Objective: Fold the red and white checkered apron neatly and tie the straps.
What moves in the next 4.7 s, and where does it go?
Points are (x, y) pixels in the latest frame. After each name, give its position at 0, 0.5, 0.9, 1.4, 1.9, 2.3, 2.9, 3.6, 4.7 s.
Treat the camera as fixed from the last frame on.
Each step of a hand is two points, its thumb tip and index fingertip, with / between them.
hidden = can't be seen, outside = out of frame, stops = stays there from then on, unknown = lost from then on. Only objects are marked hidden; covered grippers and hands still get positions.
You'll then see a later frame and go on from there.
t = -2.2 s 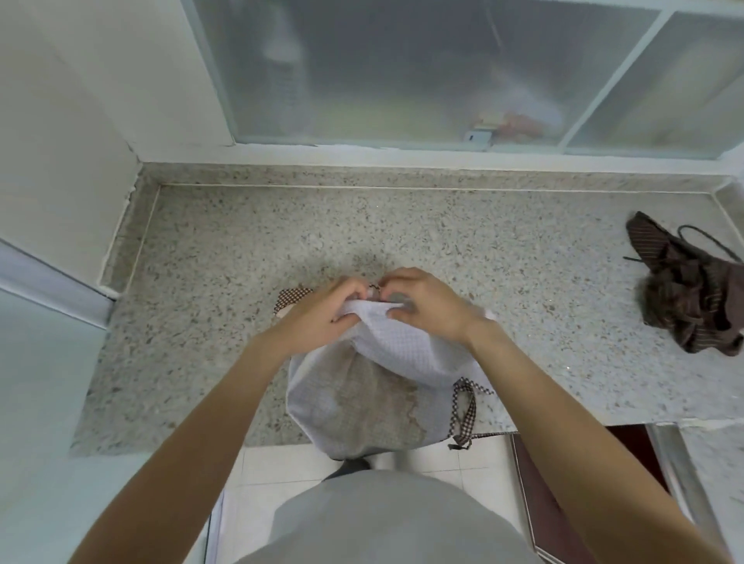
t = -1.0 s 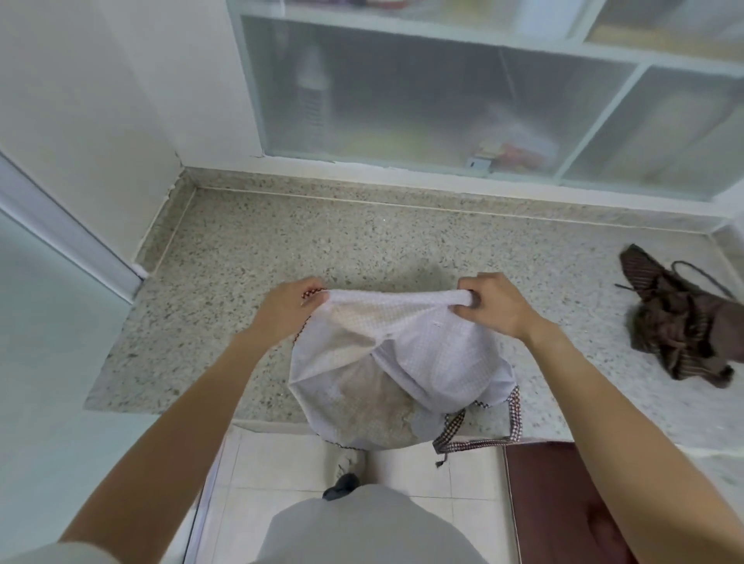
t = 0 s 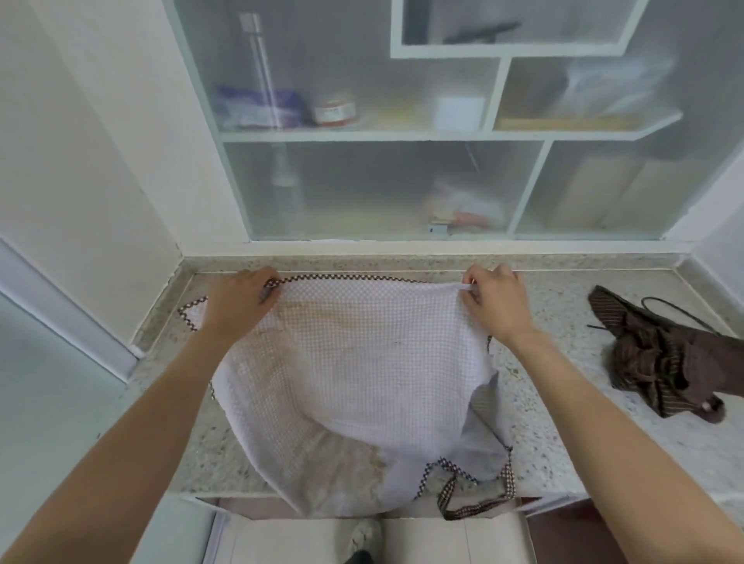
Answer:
red and white checkered apron: (366, 384) (377, 363) (374, 386) (376, 361) (375, 360) (368, 358) (369, 362) (364, 349) (373, 379)
left hand: (277, 284)/(271, 283) (306, 272)/(306, 268) (341, 323)/(329, 310) (343, 303)/(333, 282) (299, 311)/(288, 304) (291, 293)/(283, 283) (303, 311)/(291, 294) (397, 443)/(399, 423) (435, 402)/(445, 393)
right hand: (465, 290)/(469, 284) (454, 268)/(450, 261) (403, 337)/(408, 319) (399, 316)/(409, 290) (345, 337)/(347, 313) (344, 340)/(347, 314) (345, 334)/(346, 313) (444, 429)/(459, 417) (512, 414)/(523, 413)

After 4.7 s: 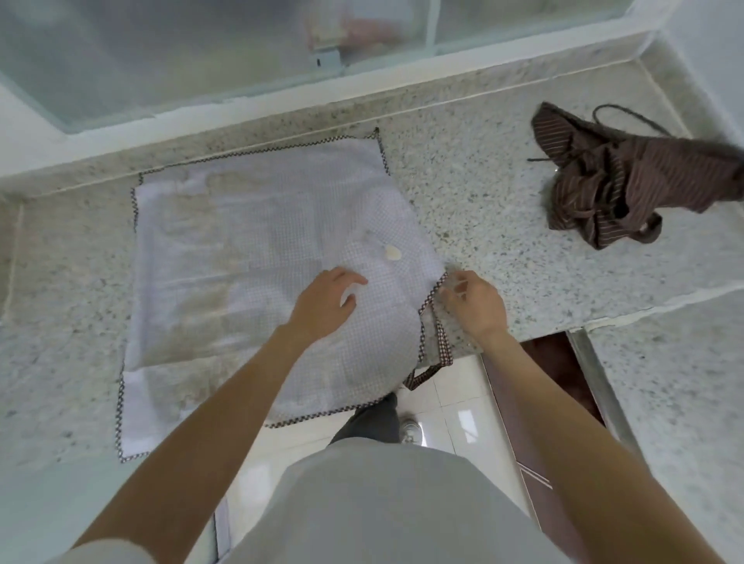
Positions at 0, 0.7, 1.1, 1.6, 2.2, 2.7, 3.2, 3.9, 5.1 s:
red and white checkered apron: (277, 285) (311, 233) (327, 249) (338, 237) (321, 227) (329, 219) (326, 199) (327, 211) (313, 272)
left hand: (353, 295)/(364, 281) (428, 184)/(443, 166) (433, 209)/(438, 203) (440, 170)/(442, 165) (451, 247)/(464, 207) (456, 251)/(471, 217) (483, 199)/(484, 190) (470, 204)/(479, 196) (315, 395)/(313, 358)
right hand: (440, 287)/(454, 281) (482, 195)/(476, 187) (475, 221)/(484, 220) (503, 183)/(509, 162) (509, 261)/(519, 250) (502, 257)/(504, 245) (506, 269)/(511, 274) (486, 287)/(493, 255) (396, 374)/(391, 351)

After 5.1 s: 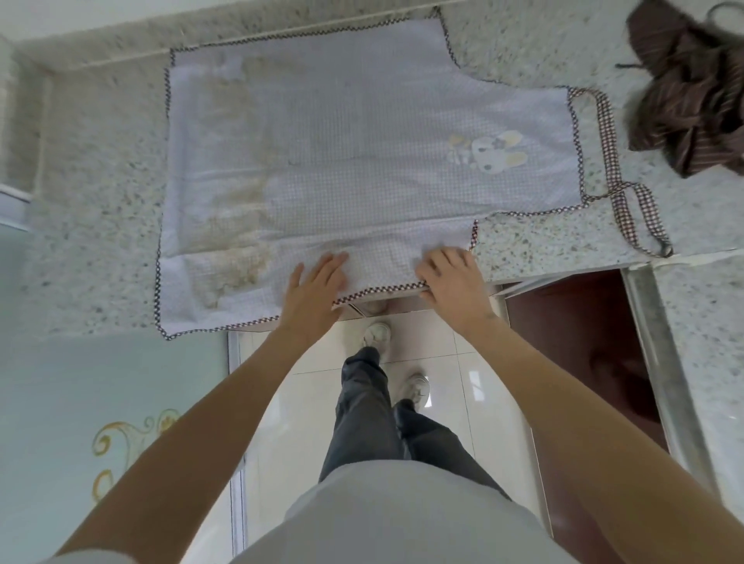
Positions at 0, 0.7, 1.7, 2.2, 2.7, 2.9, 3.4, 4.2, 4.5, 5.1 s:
red and white checkered apron: (349, 174) (361, 176) (351, 167) (345, 113) (345, 123) (343, 124) (351, 94) (315, 102) (321, 108) (334, 108)
left hand: (341, 308)/(341, 270) (233, 323)/(255, 313) (181, 184)/(193, 181) (188, 60)/(191, 65) (226, 67)/(227, 73) (229, 68)/(225, 74) (199, 109)/(179, 103) (173, 198)/(173, 196) (175, 222)/(179, 225) (251, 192)/(243, 165)
right hand: (428, 296)/(425, 269) (496, 285)/(491, 282) (511, 133)/(514, 131) outside (443, 21)/(448, 25) (445, 25)/(448, 27) (306, 114)/(295, 100) (257, 187)/(252, 152) (255, 184)/(251, 151) (321, 184)/(327, 163)

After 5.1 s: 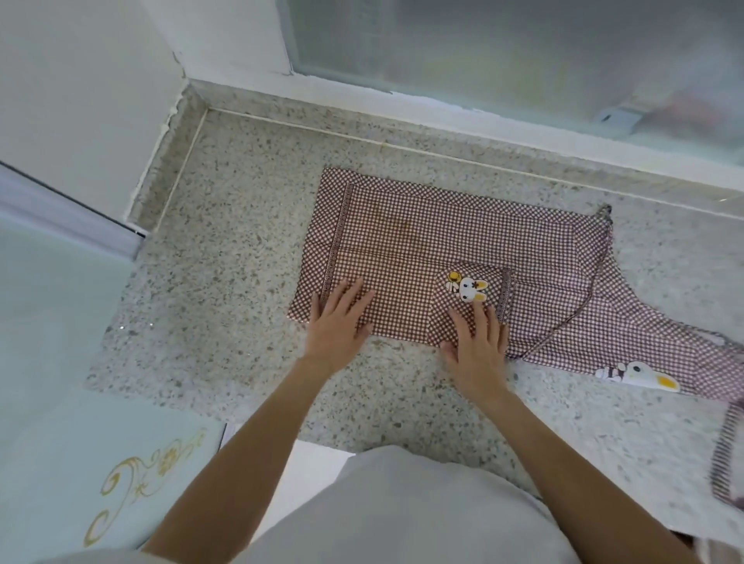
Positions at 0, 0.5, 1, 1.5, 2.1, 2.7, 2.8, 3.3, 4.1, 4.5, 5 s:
red and white checkered apron: (488, 277) (495, 278) (509, 280) (506, 281) (513, 287) (516, 287) (515, 287) (515, 284) (487, 281) (482, 284) (483, 288)
left hand: (374, 321)/(373, 287) (491, 333)/(496, 301) (510, 323)/(504, 292) (605, 313)/(605, 274) (594, 342)/(600, 291) (615, 343)/(636, 304) (652, 374)/(660, 330) (635, 391)/(637, 338) (458, 368)/(440, 329) (403, 342)/(402, 326) (383, 327)/(385, 316)
right hand: (444, 340)/(453, 313) (520, 370)/(514, 352) (656, 259)/(652, 258) (677, 289)/(675, 269) (697, 355)/(707, 363) (728, 369)/(721, 352) (708, 367)/(699, 349) (715, 375)/(712, 376) (509, 394)/(508, 365) (504, 380)/(508, 367) (478, 356)/(479, 352)

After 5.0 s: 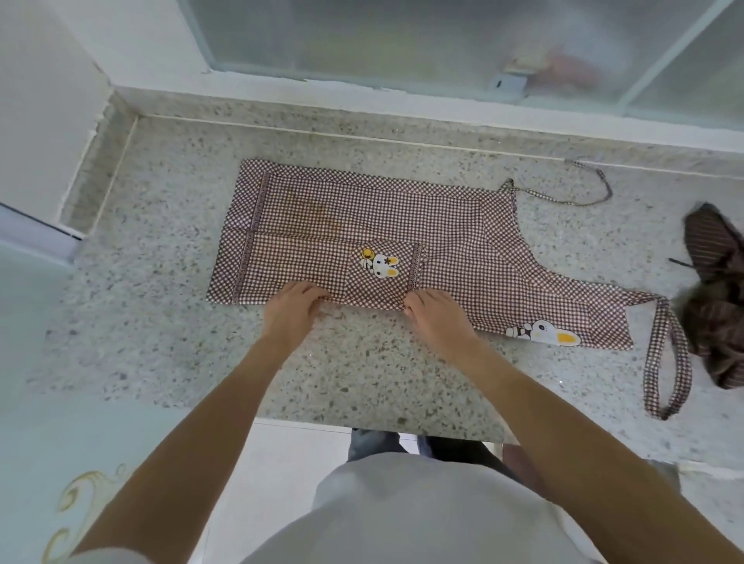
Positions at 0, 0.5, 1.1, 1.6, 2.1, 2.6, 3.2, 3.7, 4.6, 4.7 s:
red and white checkered apron: (409, 250) (415, 275) (410, 250) (412, 244) (417, 250) (424, 251) (429, 248) (438, 249) (431, 263) (431, 263)
left hand: (321, 299)/(324, 290) (297, 274)/(295, 270) (303, 217)/(301, 217) (361, 226)/(360, 213) (421, 278)/(411, 253) (434, 267)/(413, 244) (429, 274)/(409, 247) (346, 278)/(336, 262) (252, 299)/(230, 305) (244, 300)/(232, 308)
right hand: (413, 314)/(413, 310) (435, 297)/(449, 287) (453, 213)/(461, 213) (477, 221)/(484, 209) (587, 293)/(591, 279) (617, 271)/(607, 247) (614, 252)/(610, 227) (398, 287)/(391, 258) (406, 316)/(410, 301) (408, 315)/(409, 303)

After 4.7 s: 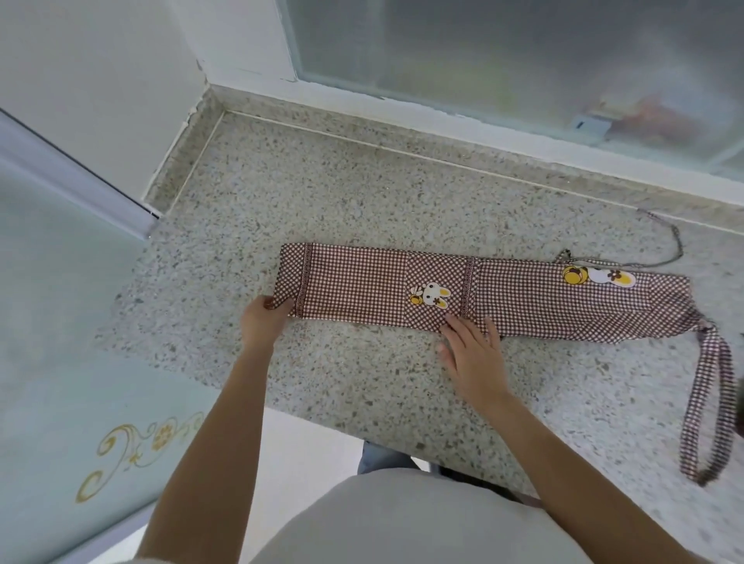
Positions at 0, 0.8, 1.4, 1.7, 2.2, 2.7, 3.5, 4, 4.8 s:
red and white checkered apron: (477, 294) (572, 292) (569, 293) (579, 298) (592, 319) (601, 321) (587, 323) (630, 289) (630, 285)
left hand: (290, 299)/(277, 303) (578, 331)/(566, 312) (505, 318)/(484, 299) (486, 327)/(498, 314) (477, 336)/(494, 326) (496, 308)/(511, 293) (496, 379)/(499, 377) (600, 262)/(603, 258) (623, 240)/(618, 228)
right hand: (444, 343)/(447, 330) (619, 355)/(617, 343) (563, 308)/(590, 303) (622, 302)/(625, 310) (698, 357)/(715, 349) (647, 348)/(657, 335) (614, 382)/(607, 355) (623, 348)/(621, 342) (657, 328)/(669, 323)

